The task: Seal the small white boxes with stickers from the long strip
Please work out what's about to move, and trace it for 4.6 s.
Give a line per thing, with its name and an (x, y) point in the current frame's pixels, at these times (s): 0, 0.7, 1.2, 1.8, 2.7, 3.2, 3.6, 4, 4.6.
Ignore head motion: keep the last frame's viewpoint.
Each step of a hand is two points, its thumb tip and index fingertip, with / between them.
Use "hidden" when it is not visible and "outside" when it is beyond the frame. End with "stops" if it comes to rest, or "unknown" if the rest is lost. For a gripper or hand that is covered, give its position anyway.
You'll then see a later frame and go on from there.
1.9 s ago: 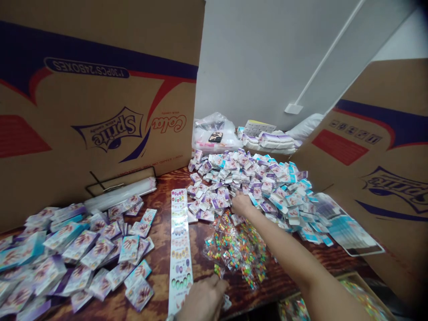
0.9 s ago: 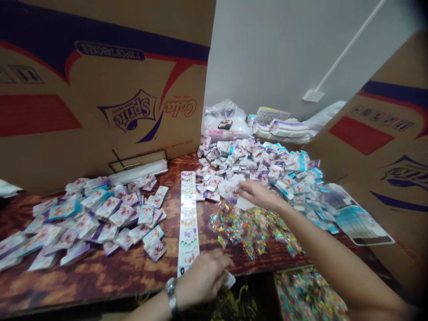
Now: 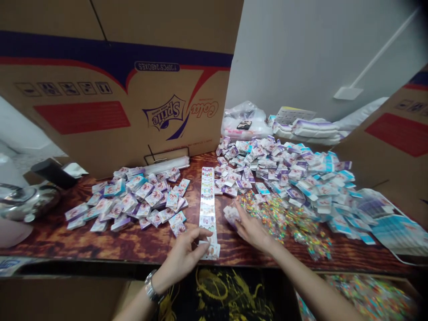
stack of flat purple-white box blanks: (232, 215) (236, 214) (231, 217) (239, 243) stops
small white packet: (212, 251) (236, 241) (210, 260) (225, 228) (249, 204) (230, 212) (231, 207) (228, 213) (229, 206)
small white and purple box: hidden hidden hidden hidden hidden (224, 182) (206, 209) (203, 217) (206, 216)
left hand: (209, 243)/(213, 237) (229, 237)/(236, 239) (209, 251)/(211, 250) (220, 223)/(218, 218) (251, 188)/(251, 181) (228, 184)/(226, 171) (208, 207)/(206, 194) (207, 222)/(204, 207) (207, 223)/(206, 206)
right hand: (240, 219)/(238, 198) (242, 221)/(237, 204) (236, 227)/(229, 209) (228, 227)/(224, 220) (252, 203)/(249, 201) (233, 212)/(230, 209) (233, 207)/(229, 202) (231, 213)/(225, 207) (231, 205)/(228, 201)

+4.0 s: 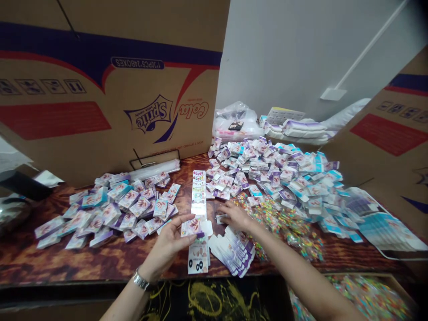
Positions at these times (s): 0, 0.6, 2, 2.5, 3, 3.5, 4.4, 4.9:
small white packet: (221, 218) (221, 214) (211, 227) (211, 228) (212, 229) hidden hidden hidden
small white and purple box: (193, 228) (196, 226) (196, 231) (198, 231) (200, 233) (201, 234) (206, 234) (202, 234)
left hand: (196, 234)/(194, 216) (197, 234)/(196, 215) (193, 238)/(196, 219) (195, 240)/(198, 220) (198, 244)/(201, 223) (199, 243)/(203, 221) (202, 245)/(210, 226) (200, 242)/(199, 220)
right hand: (224, 219)/(218, 213) (222, 213)/(220, 208) (217, 225)/(215, 228) (220, 226)/(213, 225) (220, 246)/(212, 243) (218, 234)/(208, 226) (212, 232)/(212, 217) (208, 229)/(205, 226)

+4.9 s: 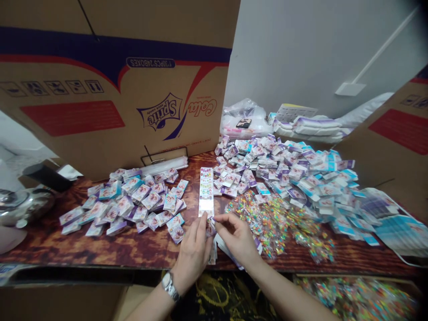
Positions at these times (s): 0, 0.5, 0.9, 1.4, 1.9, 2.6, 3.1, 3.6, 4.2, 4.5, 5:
stack of flat purple-white box blanks: (231, 251) (231, 251) (236, 244) (235, 236) (235, 234) (243, 253) (243, 253) (243, 253) (242, 241) (236, 236) (233, 231)
small white and purple box: hidden hidden hidden hidden (242, 232) (234, 225) (227, 225) (222, 224) (240, 211) hidden hidden
left hand: (208, 235)/(208, 214) (199, 230)/(200, 209) (200, 237)/(210, 224) (243, 269)/(245, 248) (241, 261)/(239, 244) (227, 235)/(226, 212) (224, 237)/(229, 220) (219, 233)/(219, 208) (235, 255)/(241, 243) (236, 261)/(239, 250) (232, 256)/(235, 246)
right hand: (216, 223)/(213, 219) (216, 238)/(207, 223) (249, 250)/(245, 238) (246, 254)/(242, 244) (246, 240)/(248, 238) (238, 229)/(236, 221) (237, 218)/(232, 216) (231, 230)/(221, 217) (240, 212)/(238, 205) (253, 250)/(247, 229) (244, 228)/(239, 217)

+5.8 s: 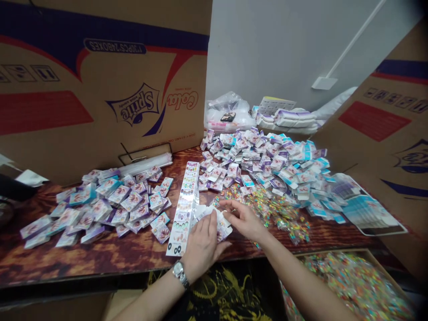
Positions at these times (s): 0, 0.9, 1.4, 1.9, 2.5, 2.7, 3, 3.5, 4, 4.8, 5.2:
stack of flat purple-white box blanks: (215, 225) (214, 238) (214, 238) (214, 238) (214, 238) (213, 224) (210, 222) (208, 219) (202, 216) (202, 216) (213, 223)
small white and purple box: (218, 218) (209, 217) (209, 220) (209, 217) (209, 203) (231, 166) hidden hidden hidden hidden hidden
small white and purple box: hidden hidden hidden hidden hidden hidden hidden (223, 223) (214, 222) (211, 219) (224, 200)
left hand: (226, 240)/(217, 213) (209, 227)/(203, 205) (214, 230)/(211, 212) (211, 226)/(204, 202) (210, 219)/(202, 194) (216, 234)/(220, 221) (214, 250)/(220, 244) (222, 242)/(220, 219) (214, 233)/(213, 214) (208, 230)/(207, 206) (215, 242)/(221, 229)
right hand: (226, 212)/(220, 205) (218, 224)/(212, 217) (217, 212)/(212, 211) (214, 216)/(208, 213) (214, 194)/(208, 186) (228, 175)/(229, 162) (227, 231)/(226, 228) (227, 226)/(227, 230) (225, 226)/(217, 218) (215, 227)/(207, 214) (224, 199)/(220, 192)

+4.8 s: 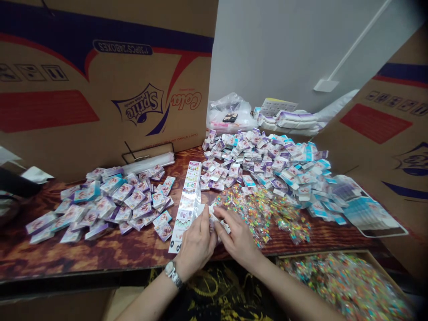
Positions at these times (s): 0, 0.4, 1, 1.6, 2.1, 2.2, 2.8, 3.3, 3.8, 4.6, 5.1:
stack of flat purple-white box blanks: (203, 212) (215, 222) (213, 220) (208, 216) (220, 234) (220, 234) (220, 234) (220, 234) (220, 234) (213, 220) (209, 217)
small white and purple box: (214, 218) (226, 200) hidden hidden hidden hidden hidden hidden hidden hidden hidden
small white and purple box: hidden hidden hidden (221, 219) (212, 220) (213, 219) (213, 215) (212, 218) (210, 215) hidden hidden
left hand: (211, 229)/(210, 205) (217, 241)/(223, 228) (212, 240)/(221, 229) (217, 238)/(217, 218) (212, 231)/(209, 211) (210, 230)/(209, 211) (210, 229)/(209, 207) (211, 230)/(207, 206) (207, 228)/(203, 201) (212, 236)/(220, 226) (218, 236)/(220, 221)
right hand: (218, 225)/(209, 212) (226, 198)/(222, 192) (228, 234)/(227, 232) (227, 226)/(226, 228) (223, 227)/(216, 215) (221, 226)/(216, 216) (220, 226)/(215, 217) (218, 215)/(213, 212) (215, 226)/(208, 206) (229, 231)/(229, 233) (225, 227)/(226, 230)

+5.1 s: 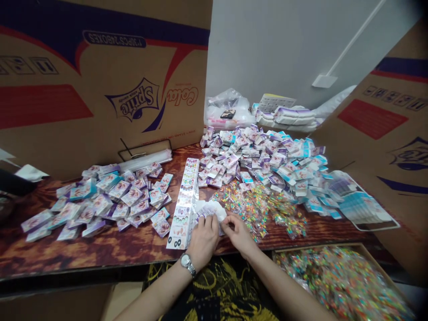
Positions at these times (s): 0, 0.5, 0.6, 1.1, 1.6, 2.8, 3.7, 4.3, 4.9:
stack of flat purple-white box blanks: (206, 212) (198, 208) (198, 208) (198, 208) (198, 208) (204, 210) (197, 207) (197, 207) (208, 211)
small white and purple box: (219, 215) (215, 213) (215, 214) (213, 215) (211, 208) hidden hidden hidden hidden
left hand: (215, 230)/(218, 216) (213, 225)/(212, 204) (213, 226)/(214, 207) (211, 229)/(211, 207) (208, 222)/(204, 198) (214, 232)/(215, 214) (210, 230)/(211, 209) (211, 221)/(207, 198) (208, 227)/(213, 217)
right hand: (222, 222)/(223, 225) (225, 222)/(221, 215) (223, 224)/(218, 219) (216, 214)/(217, 211) (212, 214)/(206, 204) (221, 220)/(219, 222) (217, 213)/(217, 212) (212, 205)/(207, 197) (225, 223)/(222, 218)

